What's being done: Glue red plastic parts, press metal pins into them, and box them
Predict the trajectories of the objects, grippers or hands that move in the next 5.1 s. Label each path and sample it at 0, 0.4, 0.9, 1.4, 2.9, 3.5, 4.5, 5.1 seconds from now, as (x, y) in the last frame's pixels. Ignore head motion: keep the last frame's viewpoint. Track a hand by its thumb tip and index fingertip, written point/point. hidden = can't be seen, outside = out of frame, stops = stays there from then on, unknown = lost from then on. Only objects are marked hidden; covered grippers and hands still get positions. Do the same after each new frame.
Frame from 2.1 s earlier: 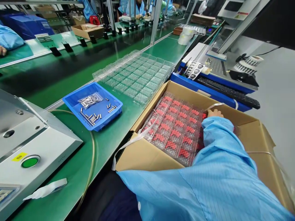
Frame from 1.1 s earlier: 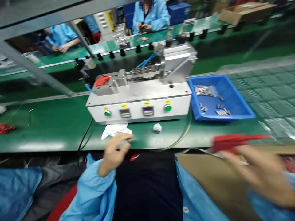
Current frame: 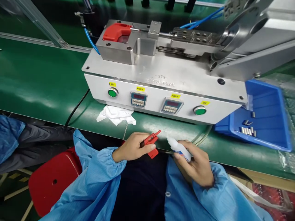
red plastic part: (151, 142) (151, 144) (151, 144) (151, 144) (147, 140) (133, 128) (138, 127) (139, 129)
white glue bottle: (180, 150) (175, 151) (178, 150) (176, 150) (184, 140) (187, 137) stops
small metal pin: hidden hidden hidden hidden hidden (251, 112) outside hidden
left hand: (155, 144)/(144, 147) (156, 145)/(143, 147) (156, 145)/(143, 147) (156, 146)/(144, 148) (149, 140)/(146, 137) (134, 126)/(136, 119) (139, 131)/(143, 121) (140, 134)/(145, 124)
right hand: (175, 150)/(174, 145) (170, 150)/(170, 145) (173, 148)/(171, 145) (173, 149)/(172, 153) (181, 142)/(182, 136) (249, 116)/(241, 116) outside (155, 21)/(151, 33)

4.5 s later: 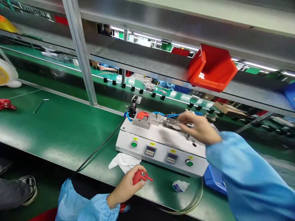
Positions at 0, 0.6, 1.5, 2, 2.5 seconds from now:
red plastic part: (140, 177) (141, 179) (140, 170) (146, 114) (146, 115)
red plastic part: (142, 115) (142, 115) (164, 139) stops
left hand: (142, 181)/(145, 171) (142, 185)/(146, 174) (142, 171)/(146, 163) (145, 114)/(145, 112) (144, 125)/(144, 118)
right hand: (176, 122)/(177, 121) (156, 114)/(153, 116) (171, 136)/(170, 137) (198, 159)/(193, 153) (190, 163)/(186, 158)

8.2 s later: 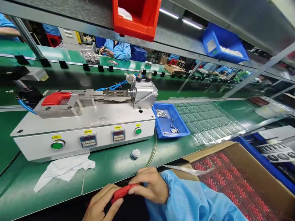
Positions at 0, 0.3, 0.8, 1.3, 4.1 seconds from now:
red plastic part: (122, 193) (107, 177) (112, 173) (112, 173) (106, 172)
white glue bottle: (135, 154) (135, 154) (139, 158) (137, 165) hidden
right hand: (129, 189)/(127, 188) (136, 156)/(135, 144) (134, 160)/(132, 155) (133, 162)/(131, 156) unknown

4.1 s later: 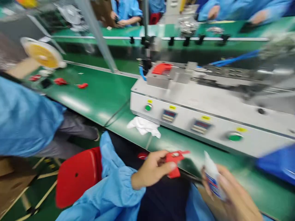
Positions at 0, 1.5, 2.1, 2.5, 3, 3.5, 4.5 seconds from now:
red plastic part: (174, 161) (178, 170) stops
white glue bottle: hidden (213, 187) (215, 188) (222, 181) (232, 193) (228, 186) (228, 185)
left hand: (181, 164)/(178, 163) (182, 173)/(179, 175) (180, 174)/(181, 173) (178, 170)/(178, 171) (179, 172)/(179, 174) stops

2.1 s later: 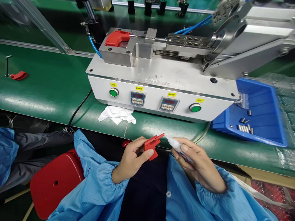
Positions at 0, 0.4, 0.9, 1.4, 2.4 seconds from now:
white glue bottle: (181, 150) (186, 144) (193, 151) (190, 146) (190, 146)
right hand: (179, 142)/(169, 142) (181, 147)/(183, 139) (185, 145)/(183, 145) (185, 142)/(183, 145) (185, 143)/(181, 142)

